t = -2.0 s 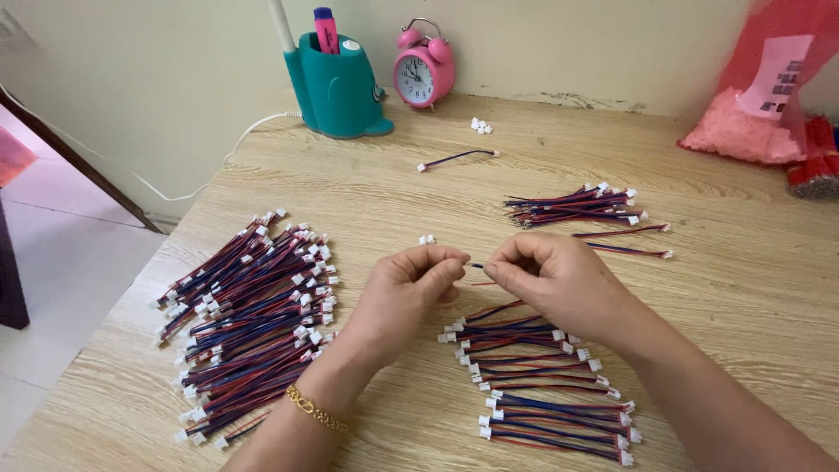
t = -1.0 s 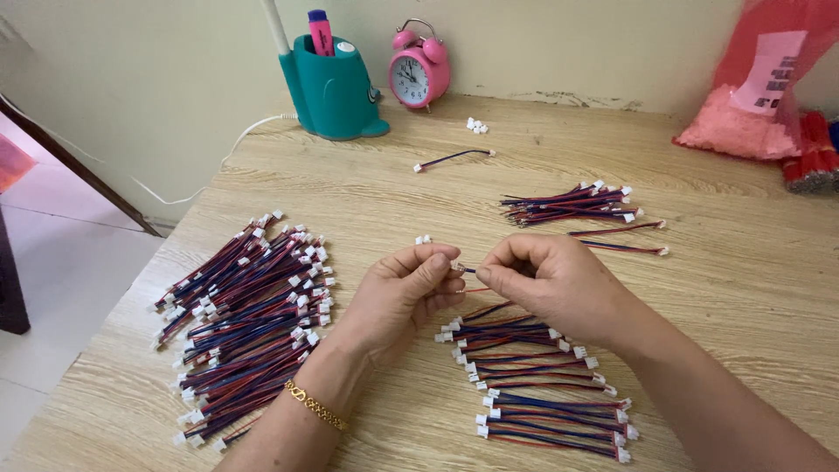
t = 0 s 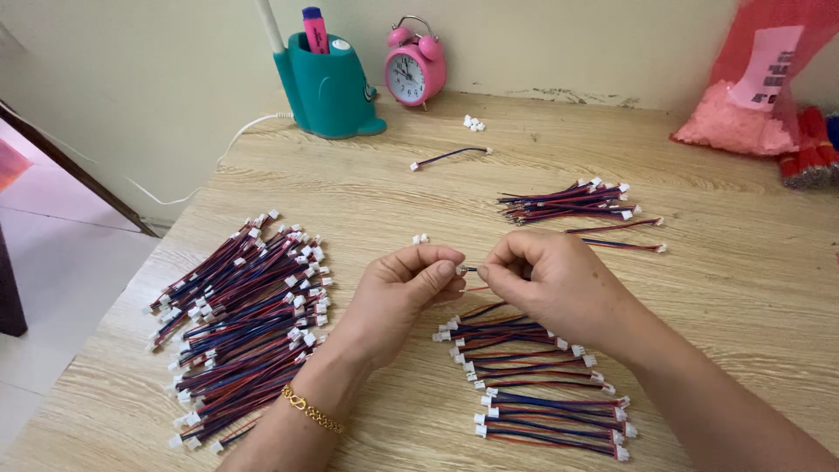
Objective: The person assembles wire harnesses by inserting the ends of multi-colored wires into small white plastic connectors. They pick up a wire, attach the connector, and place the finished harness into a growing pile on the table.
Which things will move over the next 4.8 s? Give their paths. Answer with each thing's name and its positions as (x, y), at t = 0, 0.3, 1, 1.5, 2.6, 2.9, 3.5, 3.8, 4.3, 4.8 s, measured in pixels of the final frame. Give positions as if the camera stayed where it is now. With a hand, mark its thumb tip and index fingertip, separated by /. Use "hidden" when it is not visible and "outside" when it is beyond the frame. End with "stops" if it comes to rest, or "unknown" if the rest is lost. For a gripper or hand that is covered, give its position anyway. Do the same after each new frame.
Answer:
right hand: (485, 271)/(491, 284) (487, 272)/(489, 283) (484, 277)/(490, 290) (488, 279)/(493, 289) (479, 273)/(482, 284) (481, 271)/(483, 284) (478, 268)/(479, 276) (481, 260)/(479, 269) (474, 264)/(479, 279) (473, 263)/(478, 280)

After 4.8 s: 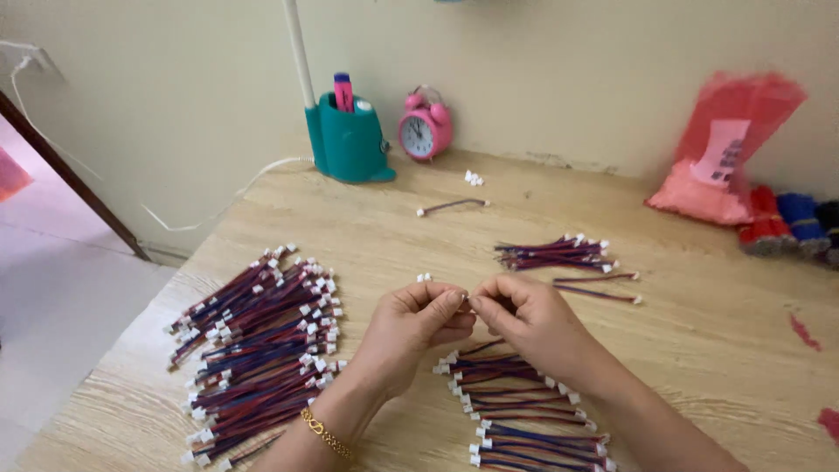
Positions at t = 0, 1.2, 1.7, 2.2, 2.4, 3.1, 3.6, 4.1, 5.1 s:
red, blue and black wire harness: (505, 305) (497, 298) (497, 298) (490, 294) (489, 293) (498, 296) (498, 298) (508, 299) (514, 363)
red, blue and black wire harness: (595, 294) (595, 294) (595, 294) (595, 294) (595, 294) (595, 294) (595, 294) (595, 294) (540, 281)
small white plastic connector: (464, 298) (459, 293) (458, 293) (448, 287) (448, 287) (455, 296) (457, 298) (462, 303) hidden
left hand: (458, 295)/(465, 301) (452, 293)/(457, 298) (452, 293)/(456, 297) (443, 285)/(444, 290) (445, 282)/(442, 286) (450, 291)/(449, 281) (451, 294)/(451, 283) (457, 300)/(459, 292) (497, 361)/(501, 353)
right hand: (473, 300)/(477, 316) (467, 296)/(470, 311) (467, 294)/(469, 308) (461, 301)/(457, 293) (462, 300)/(460, 295) (477, 300)/(482, 303) (478, 296)/(481, 305) (476, 308)/(482, 304) (564, 288)/(570, 301)

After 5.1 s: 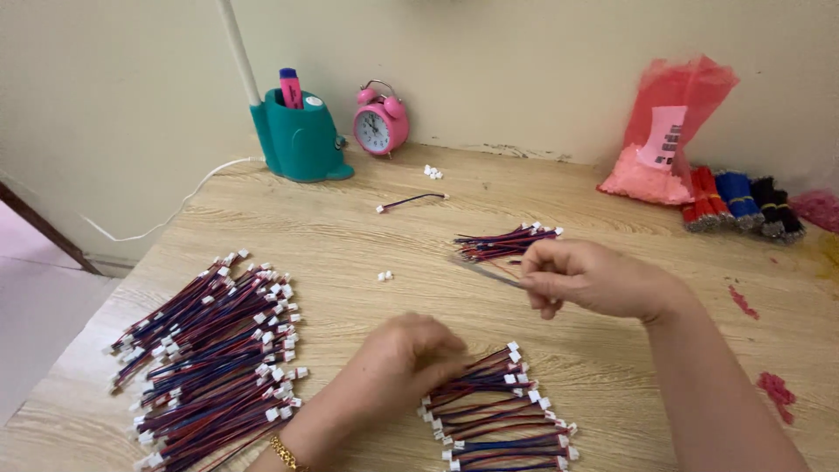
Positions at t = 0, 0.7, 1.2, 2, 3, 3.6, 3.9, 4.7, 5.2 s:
red, blue and black wire harness: (498, 275) (437, 307) (419, 314) (446, 292) (467, 294) (466, 294) (453, 311) (468, 304) (468, 300)
small white plastic connector: (388, 275) (388, 275) (388, 275) (388, 275) (388, 275) (388, 275) (388, 275) (410, 286) (425, 294)
left hand: (458, 360)/(462, 351) (431, 315)/(436, 320) (450, 329)/(442, 305) (400, 300)/(400, 317) (421, 300)/(423, 296) (422, 300)/(422, 298) (402, 298)/(409, 292) (394, 275)/(390, 276) (423, 293)/(425, 283)
right hand: (521, 281)/(529, 293) (471, 284)/(459, 287) (455, 306)/(448, 306) (502, 280)/(494, 280) (451, 297)/(451, 304) (444, 292)/(440, 295) (430, 307)/(428, 311) (443, 305)/(441, 311) (449, 303)/(452, 309)

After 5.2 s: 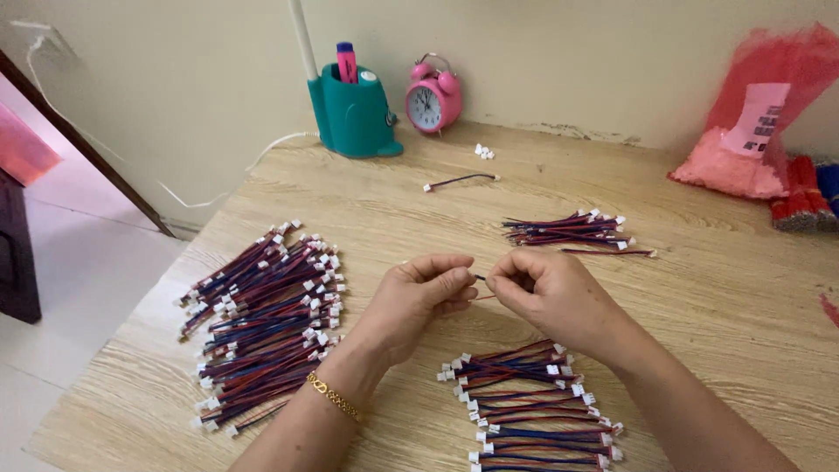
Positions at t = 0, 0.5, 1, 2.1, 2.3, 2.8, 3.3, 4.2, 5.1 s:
red, blue and black wire harness: (514, 283) (514, 285) (517, 289) (509, 281) (508, 280) (512, 281) (513, 284) (510, 282) (533, 334)
left hand: (466, 274)/(469, 264) (462, 274)/(471, 266) (467, 280)/(477, 272) (462, 273)/(471, 266) (456, 269)/(466, 263) (460, 273)/(469, 267) (463, 275)/(472, 270) (460, 274)/(469, 267) (511, 349)/(506, 334)
right hand: (493, 286)/(495, 292) (492, 287)/(496, 291) (497, 292)/(503, 297) (486, 274)/(479, 278) (480, 287)/(478, 291) (492, 280)/(502, 291) (496, 282)/(504, 294) (482, 280)/(485, 289) (641, 261)/(648, 264)

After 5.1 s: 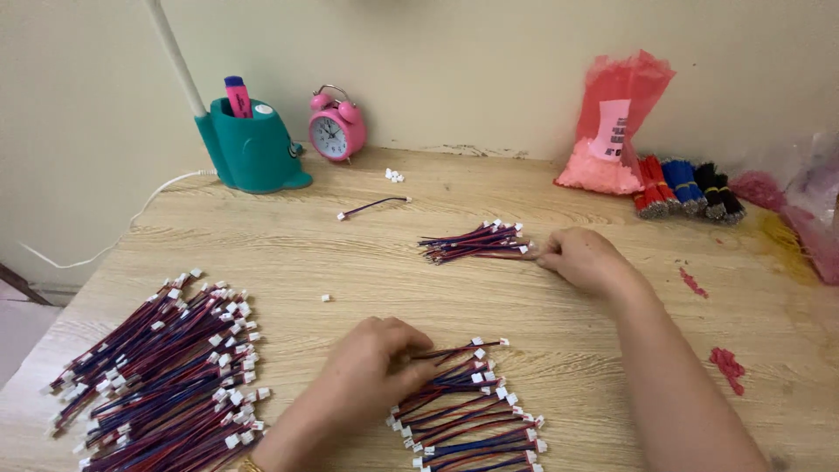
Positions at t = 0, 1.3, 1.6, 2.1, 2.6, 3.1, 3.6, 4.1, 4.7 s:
red, blue and black wire harness: (455, 349) (443, 364) stops
red, blue and black wire harness: (505, 257) (382, 328) (411, 300) (410, 318) (425, 303) (421, 305) (420, 304) (420, 304) (427, 309)
small white plastic connector: (325, 298) (325, 298) (325, 298) (325, 298) hidden hidden hidden hidden (387, 307)
left hand: (436, 368)/(430, 354) (411, 326)/(414, 329) (371, 311)/(380, 314) (389, 320)/(395, 318) (387, 304)/(389, 302) (380, 302)/(383, 300) (318, 294)/(323, 281) (351, 297)/(354, 292) (381, 299)/(394, 294)
right hand: (542, 262)/(548, 264) (409, 330)/(414, 331) (465, 283)/(471, 294) (400, 309)/(405, 317) (410, 299)/(410, 308) (404, 304)/(399, 305) (407, 306)/(402, 310) (411, 309)/(408, 313) (415, 309)/(418, 315)

